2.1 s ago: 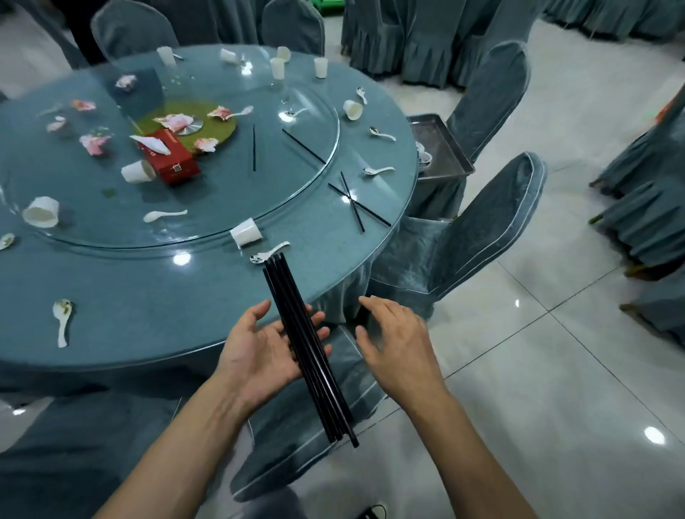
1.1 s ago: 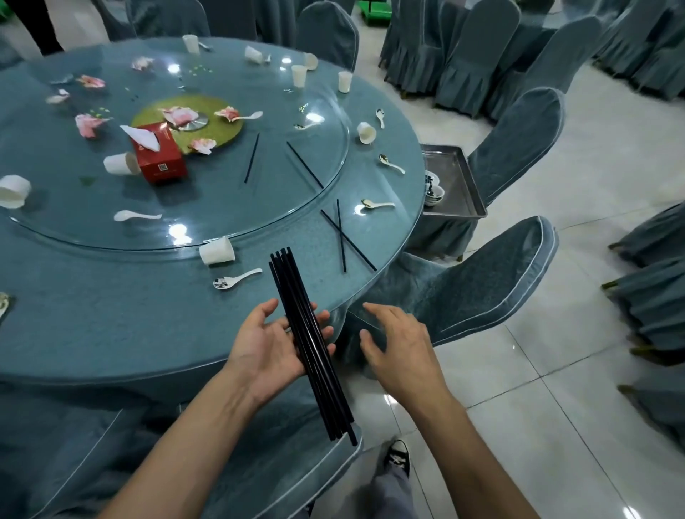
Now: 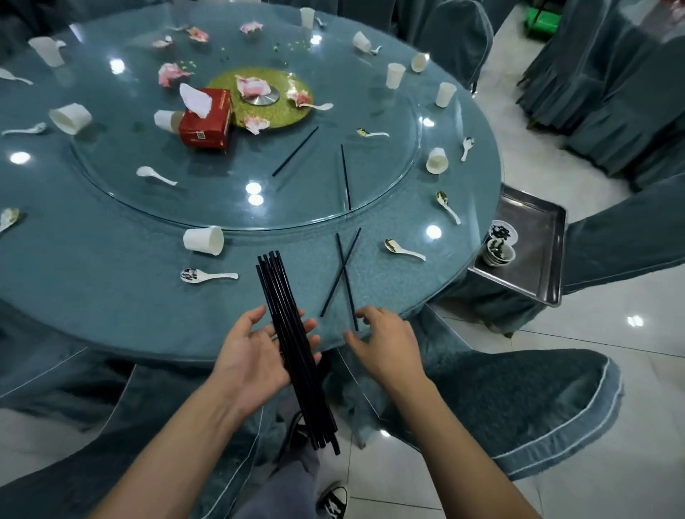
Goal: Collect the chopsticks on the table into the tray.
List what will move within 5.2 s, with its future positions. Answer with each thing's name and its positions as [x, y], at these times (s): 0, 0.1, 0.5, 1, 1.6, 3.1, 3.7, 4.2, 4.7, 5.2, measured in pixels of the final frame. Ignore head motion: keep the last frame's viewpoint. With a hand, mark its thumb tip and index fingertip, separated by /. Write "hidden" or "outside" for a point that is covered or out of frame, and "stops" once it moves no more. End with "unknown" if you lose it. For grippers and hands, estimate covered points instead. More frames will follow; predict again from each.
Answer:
bundle of black chopsticks: [298, 350] [304, 335] [303, 305] [298, 297] [316, 290] [307, 225] [281, 198] [269, 194] [257, 188] [261, 191]
black chopstick: [346, 177] [346, 177] [346, 177] [346, 177] [346, 177] [346, 177] [345, 168] [322, 172] [303, 165] [307, 169]
black chopstick: [295, 151] [295, 151] [295, 151] [295, 151] [295, 151] [295, 151] [295, 151] [295, 151] [295, 152] [304, 172]
left hand: [275, 307]/[310, 313] [282, 296]/[316, 304] [281, 273]/[311, 281] [276, 267]/[304, 275] [293, 261]/[319, 268] [288, 200]/[308, 207] [261, 174]/[283, 183] [250, 175]/[272, 181] [238, 168]/[260, 175] [241, 170]/[264, 180]
right hand: [346, 325]/[356, 312] [342, 307]/[356, 301] [339, 272]/[357, 281] [341, 275]/[357, 276] [353, 274]/[357, 278] [344, 200]/[348, 206] [342, 182]/[350, 182] [319, 169]/[324, 168] [285, 156]/[308, 155] [305, 171]/[313, 174]

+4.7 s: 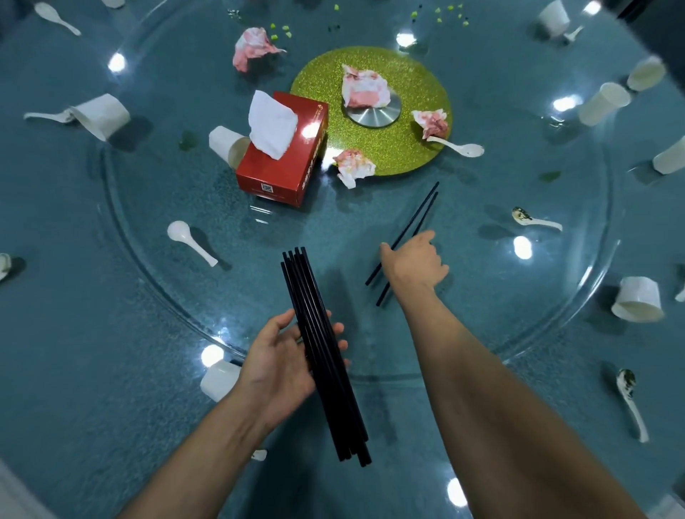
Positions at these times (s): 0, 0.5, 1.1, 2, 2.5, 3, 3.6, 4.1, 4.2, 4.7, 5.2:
bundle of black chopsticks: [325, 355] [330, 360] [359, 381] outside outside outside outside hidden hidden hidden outside
black chopstick: [408, 249] [411, 256] [412, 337] hidden hidden hidden hidden hidden hidden hidden hidden
black chopstick: [402, 233] [407, 268] [404, 315] hidden hidden hidden hidden hidden hidden hidden hidden
left hand: [302, 312]/[337, 317] [307, 317]/[342, 324] [333, 334]/[365, 339] [437, 466]/[465, 472] outside outside outside outside outside outside outside
right hand: [386, 242]/[421, 244] [409, 273]/[419, 278] [410, 343]/[415, 343] outside outside outside outside outside unknown

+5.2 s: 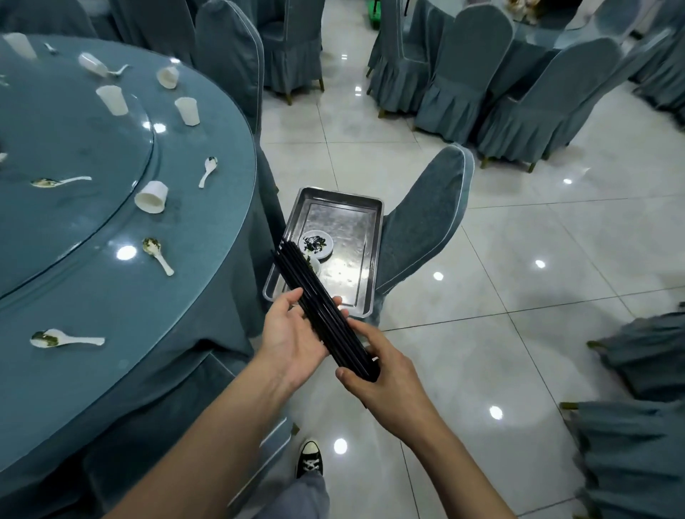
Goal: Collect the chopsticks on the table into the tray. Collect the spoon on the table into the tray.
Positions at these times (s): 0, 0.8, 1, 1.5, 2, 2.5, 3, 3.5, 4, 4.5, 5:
bundle of black chopsticks: [326, 311] [347, 265] [349, 264] [348, 274] [345, 282] [348, 280] [350, 297] stops
left hand: [308, 290]/[332, 296] [347, 233]/[363, 237] [353, 234]/[367, 239] [349, 248]/[357, 255] [347, 259]/[351, 263] [343, 263]/[349, 265] [346, 259]/[350, 257] [353, 234]/[352, 231] [330, 191]/[331, 187] [273, 183]/[273, 179] [210, 203]/[211, 196]
right hand: [339, 369]/[345, 317] [371, 280]/[372, 245] [373, 275]/[375, 245] [354, 281]/[359, 261] [344, 285]/[351, 278] [349, 283]/[352, 280] [356, 266]/[356, 259] [365, 236]/[361, 228] [345, 194]/[338, 186] [289, 177]/[280, 172] [235, 188]/[228, 186]

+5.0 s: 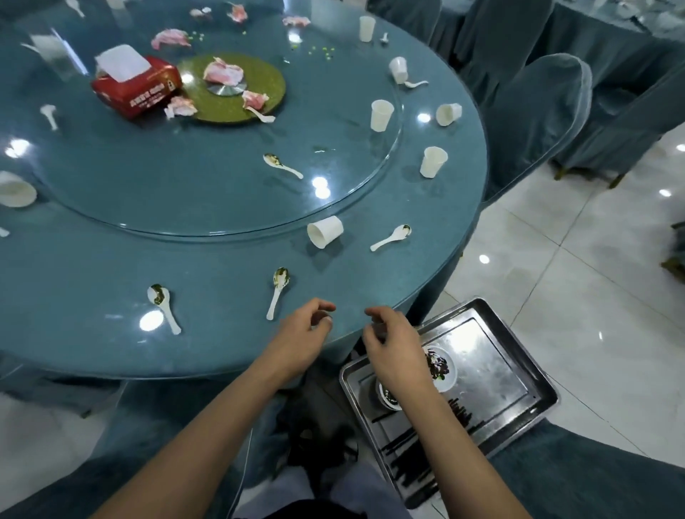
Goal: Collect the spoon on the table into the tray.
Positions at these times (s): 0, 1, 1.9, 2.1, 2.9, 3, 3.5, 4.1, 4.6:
white spoon with green residue: [164, 307] [164, 307] [153, 309] [162, 305] [226, 301] [229, 303] [243, 300] hidden hidden
white spoon with green residue: [277, 292] [277, 292] [277, 292] [277, 292] [277, 292] [275, 293] [262, 290] [283, 290] [310, 285]
left hand: [329, 319]/[337, 311] [133, 333]/[150, 323] [101, 343]/[134, 333] [124, 320]/[153, 313] [190, 288]/[218, 288] [193, 289]/[220, 290] [211, 284]/[236, 283] [255, 270]/[277, 272] [285, 262]/[305, 269]
right hand: [367, 324]/[365, 309] [202, 319]/[203, 311] [166, 323]/[170, 326] [180, 320]/[181, 323] [271, 291]/[279, 299] [270, 291]/[279, 300] [263, 292]/[266, 296] [294, 278]/[301, 287] [362, 241]/[368, 251]

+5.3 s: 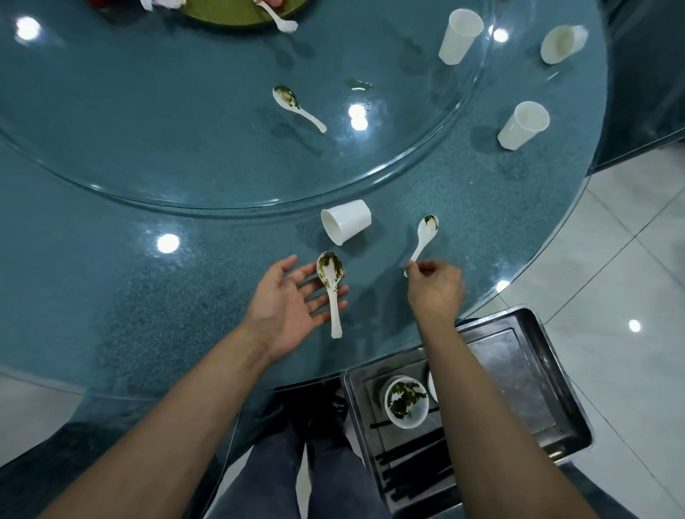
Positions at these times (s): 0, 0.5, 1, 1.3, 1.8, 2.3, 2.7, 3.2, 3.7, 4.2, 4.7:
white spoon with dark-stained tip: [422, 243] [361, 268] [328, 282] [306, 255] [283, 232] [268, 195] [265, 176] [255, 171] [255, 169] [265, 160] hidden
white spoon with green residue: [299, 109] [299, 109] [299, 109] [299, 109] [299, 109] [299, 109] [299, 109] [298, 109] [297, 116] [262, 135] [249, 127]
left hand: [298, 261]/[327, 268] [307, 263]/[337, 268] [287, 258]/[322, 261] [261, 227]/[299, 233] [238, 201]/[275, 207] [225, 164]/[261, 172] [223, 144]/[259, 153] [211, 137]/[247, 148] [210, 136]/[247, 148] [219, 123]/[256, 134] [205, 100]/[245, 114]
right hand: [411, 262]/[414, 266] [369, 298]/[365, 303] [340, 311]/[340, 309] [315, 286]/[323, 285] [304, 219]/[310, 225] [316, 135]/[320, 135] [312, 120]/[320, 111] [314, 122]/[322, 110] [310, 135]/[314, 137] [274, 164]/[280, 160] [254, 148]/[263, 144]

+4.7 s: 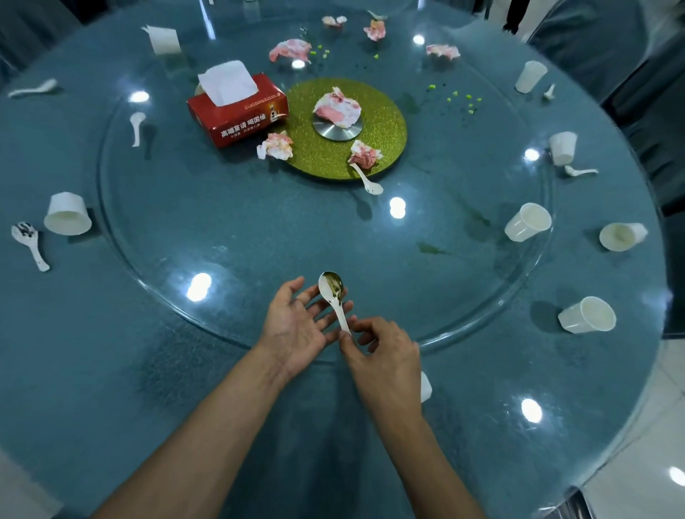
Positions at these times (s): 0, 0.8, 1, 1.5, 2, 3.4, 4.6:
white spoon with green residue: [336, 302] [341, 247] [339, 238] [335, 236] [330, 245] [316, 273] hidden
white spoon with few specks: [367, 180] [367, 180] [367, 180] [366, 181] [352, 227] [339, 258] [220, 486]
left hand: [307, 281]/[334, 287] [315, 223]/[338, 231] [316, 214]/[338, 222] [312, 212]/[333, 221] [307, 222]/[329, 230] [289, 250]/[315, 255] [155, 500]/[213, 470]
right hand: [342, 332]/[349, 327] [373, 204]/[384, 203] [372, 195]/[384, 187] [369, 191]/[373, 184] [370, 223]/[356, 221] [329, 250]/[341, 236] [194, 502]/[207, 448]

